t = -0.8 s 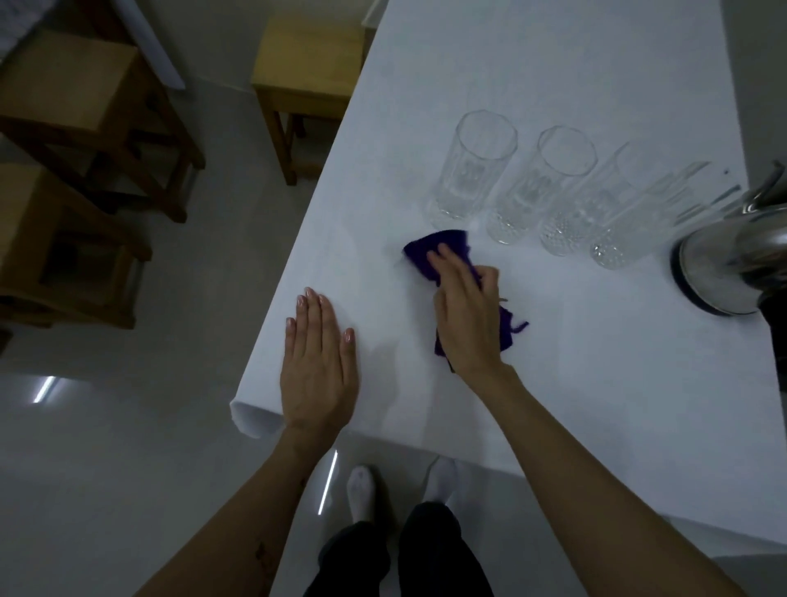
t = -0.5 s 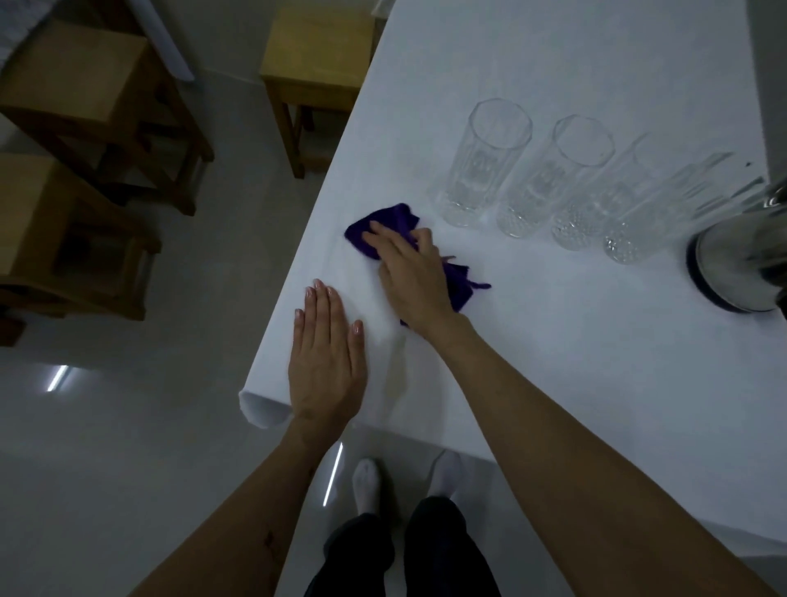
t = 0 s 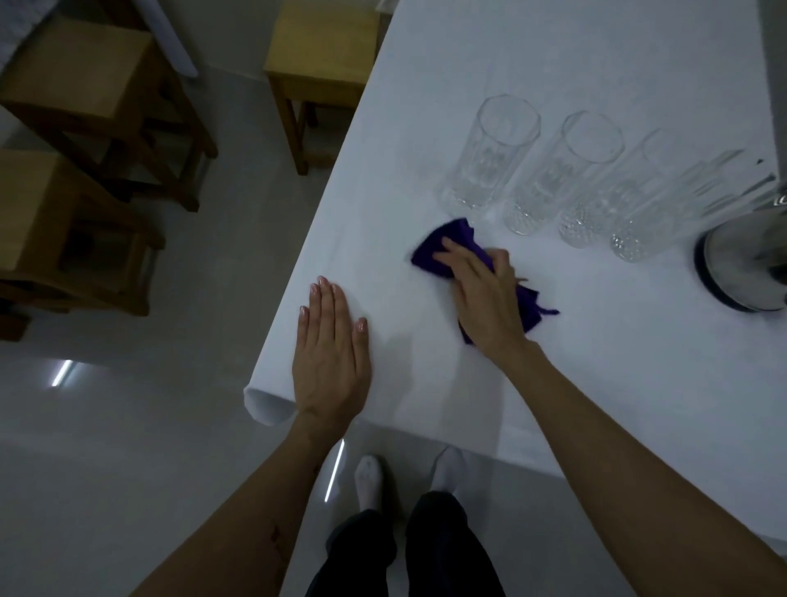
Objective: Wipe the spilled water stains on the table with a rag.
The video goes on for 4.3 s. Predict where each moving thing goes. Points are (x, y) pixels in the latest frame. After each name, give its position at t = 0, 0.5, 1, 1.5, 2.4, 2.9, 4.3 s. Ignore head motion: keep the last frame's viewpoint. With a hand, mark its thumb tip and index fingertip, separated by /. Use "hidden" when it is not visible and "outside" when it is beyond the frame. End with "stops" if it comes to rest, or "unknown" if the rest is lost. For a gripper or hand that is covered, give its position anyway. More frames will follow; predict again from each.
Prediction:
purple rag: (480, 281) (456, 378) (435, 362) (666, 428) (648, 341) (432, 295) (531, 422)
right hand: (461, 275)/(441, 256) (435, 392)/(416, 389) (410, 370)/(390, 357) (654, 407)/(663, 383) (630, 321)/(658, 305) (412, 312)/(396, 285) (508, 425)/(485, 404)

